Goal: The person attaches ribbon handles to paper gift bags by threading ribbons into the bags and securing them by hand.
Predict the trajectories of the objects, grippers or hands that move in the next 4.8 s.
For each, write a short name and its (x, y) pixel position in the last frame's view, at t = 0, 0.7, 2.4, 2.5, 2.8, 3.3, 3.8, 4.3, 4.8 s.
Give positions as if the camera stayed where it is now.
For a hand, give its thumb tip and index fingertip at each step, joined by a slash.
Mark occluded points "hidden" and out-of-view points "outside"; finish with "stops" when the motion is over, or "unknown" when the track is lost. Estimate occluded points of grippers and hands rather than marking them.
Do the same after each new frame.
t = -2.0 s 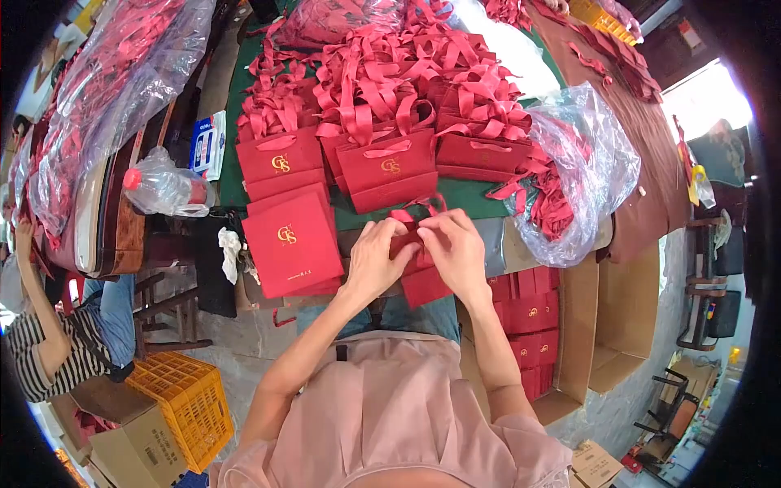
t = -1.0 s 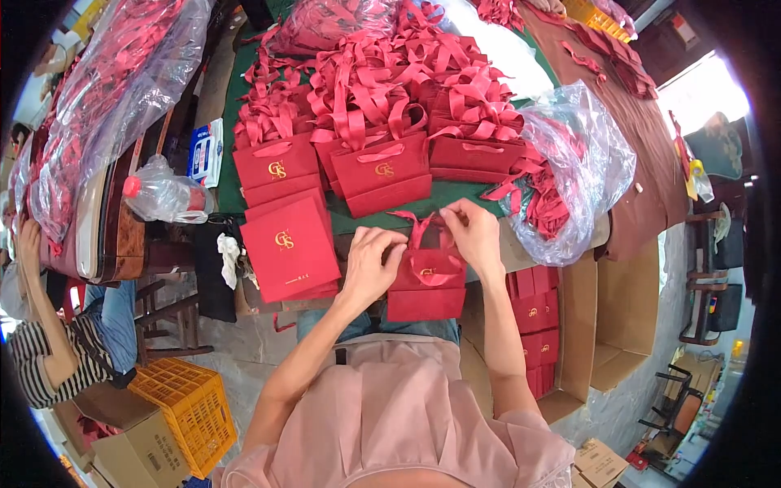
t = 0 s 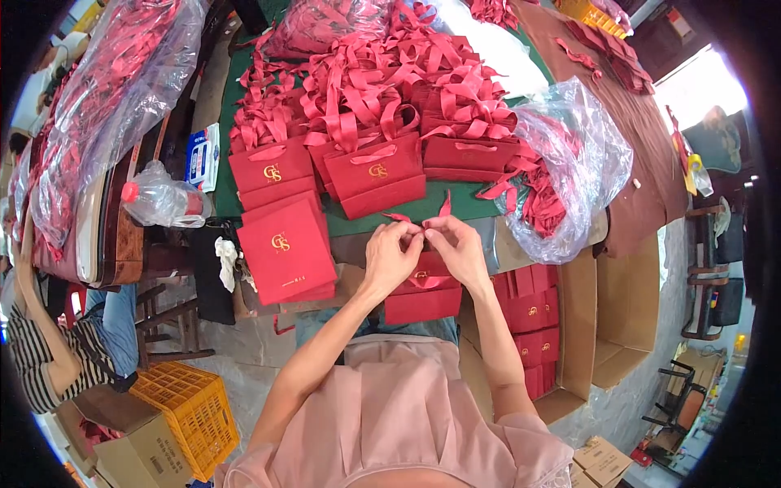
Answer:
red paper gift bag: (423, 288) (433, 278) (278, 157) (280, 154) (273, 136) (262, 139) stops
red paper gift bag: (286, 253) (286, 253) (294, 251) (295, 249) (295, 246) (294, 258) (383, 270) (389, 252) (389, 262)
stack of flat red paper bags: (288, 261) (288, 261) (294, 256) (295, 254) (294, 252) (286, 247) stops
stack of red gift bags with ribbon handles: (273, 176) (273, 176) (289, 162) (290, 159) (283, 141) (271, 148) stops
red ribbon handle: (426, 273) (447, 256) (271, 123) (274, 122) (265, 104) (251, 110) stops
left hand: (421, 236)/(415, 233) (425, 292)/(411, 254) (283, 172)/(265, 160) (280, 167)/(261, 157) (280, 145)/(271, 133) (262, 149)/(220, 138) (360, 265)/(353, 246) (401, 296)/(399, 248) (400, 267)/(395, 234)
right hand: (429, 231)/(428, 224) (469, 208)/(465, 207) (329, 301)/(311, 265) (328, 301)/(311, 265) (328, 297)/(313, 259) (334, 291)/(325, 276) (411, 306)/(410, 294) (468, 259)/(469, 250) (496, 225)/(500, 219)

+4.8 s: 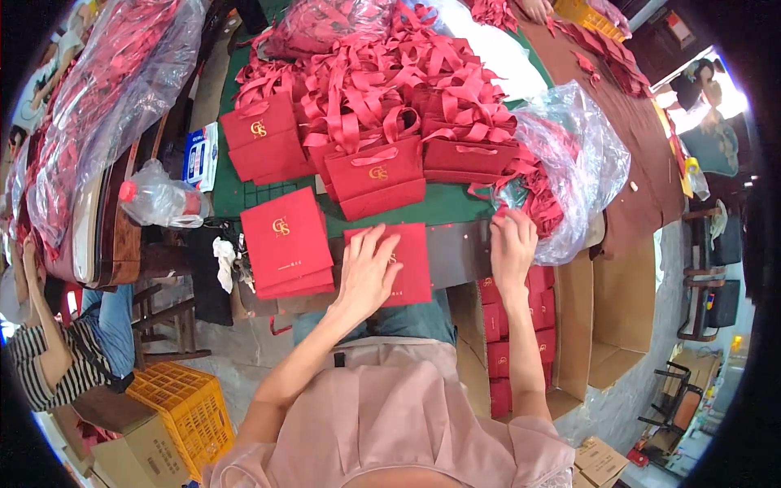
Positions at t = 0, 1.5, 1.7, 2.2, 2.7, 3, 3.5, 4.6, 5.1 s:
red paper gift bag: (388, 264) (390, 275) (392, 273) (387, 271) (388, 270) (392, 263) (393, 262) (407, 263) (406, 267)
red ribbon handle: (498, 207) (455, 237) (462, 233) (433, 266) (436, 249) (438, 251) (439, 239) (453, 235) (455, 237)
left hand: (399, 268)/(395, 236) (395, 254)/(401, 241) (401, 256)/(405, 243) (412, 259)/(413, 252) (403, 251)/(397, 241) (408, 238)/(402, 223) (420, 277)/(417, 264) (385, 271)/(380, 246) (387, 249)/(388, 228)
right hand: (495, 228)/(499, 221) (409, 248)/(414, 242) (425, 236)/(427, 231) (417, 243)/(417, 246) (447, 225)/(444, 218) (436, 251)/(441, 251) (445, 216)/(447, 230) (405, 250)/(410, 244) (406, 245)/(413, 243)

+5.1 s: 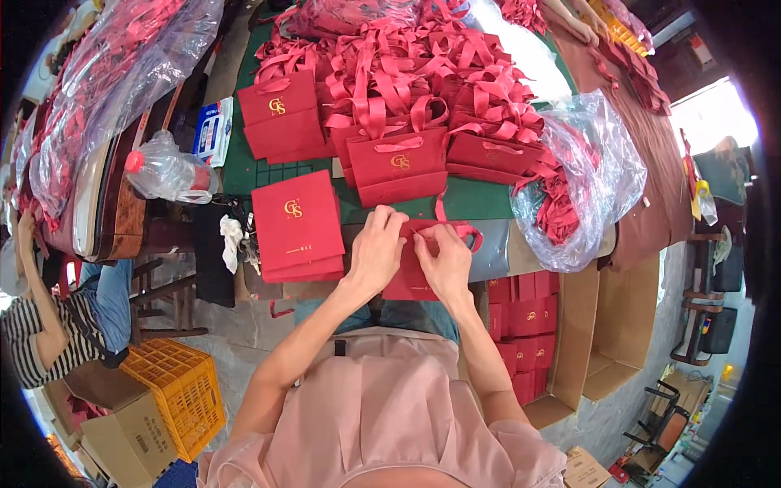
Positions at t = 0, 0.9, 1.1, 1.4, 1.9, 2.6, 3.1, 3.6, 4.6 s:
red paper gift bag: (417, 260) (425, 260) (424, 268) (421, 275) (418, 277) (418, 275) (420, 272) (424, 245) (405, 262)
red ribbon handle: (470, 233) (467, 233) (441, 231) (431, 273) (427, 252) (426, 252) (431, 257) (457, 236) (438, 200)
left hand: (400, 240)/(403, 218) (408, 240)/(399, 229) (413, 246)/(408, 237) (414, 254)/(413, 250) (405, 242)/(400, 236) (413, 225)/(407, 225) (420, 226)/(418, 226) (415, 256)/(410, 224) (407, 302)/(434, 269)
right hand: (419, 237)/(426, 236) (424, 242)/(426, 231) (429, 234)/(429, 229) (423, 239)/(420, 239) (434, 206)/(434, 203) (432, 223)/(436, 223) (431, 227)/(428, 222) (466, 203)/(461, 201) (524, 171)/(550, 155)

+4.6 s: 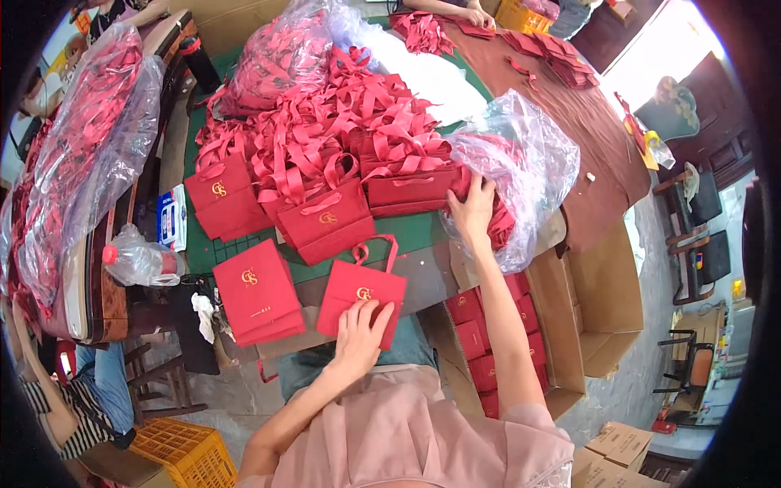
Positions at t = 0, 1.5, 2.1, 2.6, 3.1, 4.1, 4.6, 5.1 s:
red ribbon handle: (378, 242) (351, 249) (355, 254) (354, 254) (369, 253) (351, 252) stops
red ribbon handle: hidden (434, 255) (436, 273) (437, 272) (413, 287) (380, 269) (364, 281) (372, 289)
bunch of red ribbons: (491, 207) (461, 222) stops
left hand: (374, 340)/(389, 304) (360, 295)/(352, 264) (362, 297)/(357, 273) (361, 292)/(360, 279) (377, 297)/(375, 288) (381, 298)/(372, 283) (365, 291)/(372, 284) (372, 301)/(376, 291)
right hand: (455, 191)/(475, 168) (395, 278)/(398, 274) (373, 287)/(379, 286) (372, 281)/(376, 275) (381, 280)/(384, 280) (396, 273)/(398, 267) (391, 277)/(394, 273) (401, 285)/(408, 283)

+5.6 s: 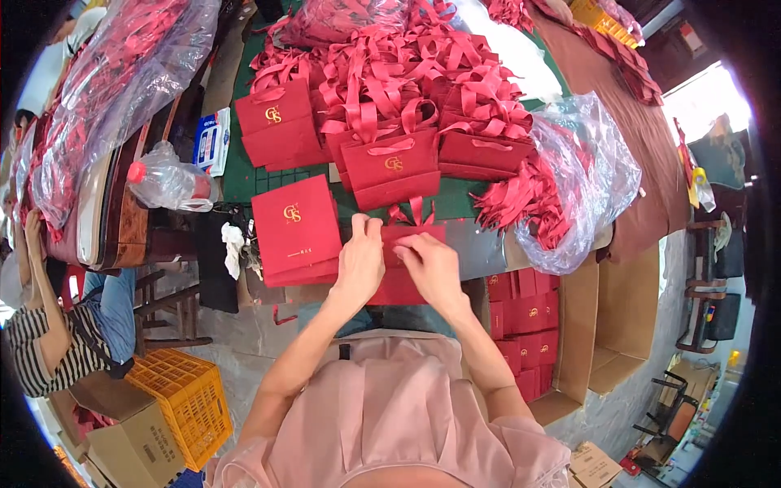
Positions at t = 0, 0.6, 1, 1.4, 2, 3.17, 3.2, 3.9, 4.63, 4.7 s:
red paper gift bag: (404, 264) (415, 267) (416, 267) (420, 269) (422, 277) (419, 278) (419, 278) (422, 264) (392, 275) (366, 249)
red ribbon handle: (410, 211) (423, 215) (423, 211) (423, 214) (420, 221) (421, 225) (420, 225) (431, 221) (406, 215) (361, 183)
red ribbon handle: (421, 243) (442, 243) (451, 261) (454, 266) (432, 295) (435, 278) (434, 279) (448, 264) (424, 233) (394, 205)
left hand: (378, 245)/(377, 223) (393, 246)/(392, 240) (393, 243)/(393, 237) (393, 244)/(392, 237) (408, 257)/(408, 252) (409, 231)/(403, 216) (409, 231)/(402, 216) (410, 240)/(398, 211) (374, 287)/(354, 242) (339, 259)/(313, 215)
right hand: (402, 249)/(403, 242) (400, 251)/(406, 253) (400, 245)/(406, 247) (401, 250)/(408, 249) (420, 245)/(417, 243) (446, 221)/(455, 224) (446, 220)/(454, 223) (456, 212)/(452, 209) (482, 194)/(479, 181) (474, 203)/(470, 194)

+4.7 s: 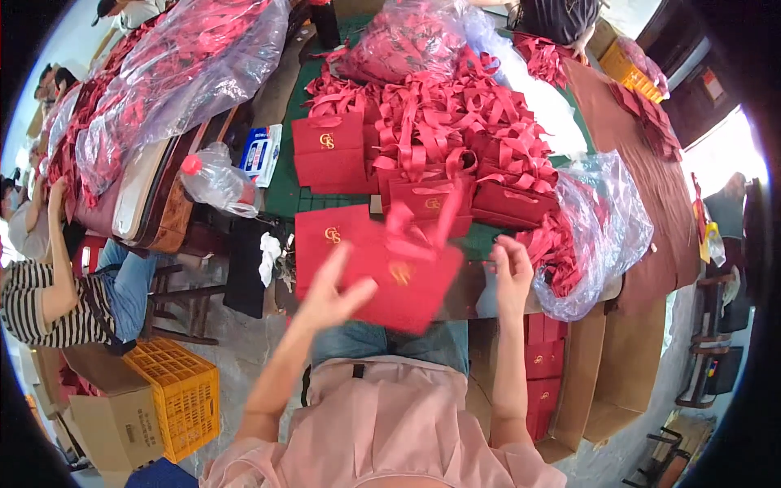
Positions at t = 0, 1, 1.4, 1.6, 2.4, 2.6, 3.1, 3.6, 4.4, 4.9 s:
red paper gift bag: (398, 277) (319, 173) (329, 174) stops
red paper gift bag: (330, 242) (337, 244) (414, 276) (417, 277) (421, 290) (425, 303) (424, 306) (423, 305) (425, 307) (423, 290)
red ribbon handle: (430, 240) (313, 143) (324, 148) stops
red ribbon handle: hidden hidden hidden hidden (496, 295) (497, 300) (495, 302) (497, 301) (460, 300) (456, 285)
left hand: (371, 283)/(352, 240) (310, 189)/(275, 167) (381, 260)/(385, 240) (424, 302)/(430, 276) (429, 295)/(426, 249) (430, 299)/(430, 262) (428, 287)/(434, 270) (429, 285)/(438, 272) (454, 300)/(451, 294) (441, 265)/(440, 255)
right hand: (497, 248)/(495, 239) (368, 267)/(376, 273) (445, 304)/(446, 307) (475, 304)/(476, 300) (431, 311)/(434, 301) (448, 286)/(452, 283) (444, 282)/(448, 283) (439, 283)/(449, 275) (464, 256)/(465, 256) (457, 300)/(466, 295)

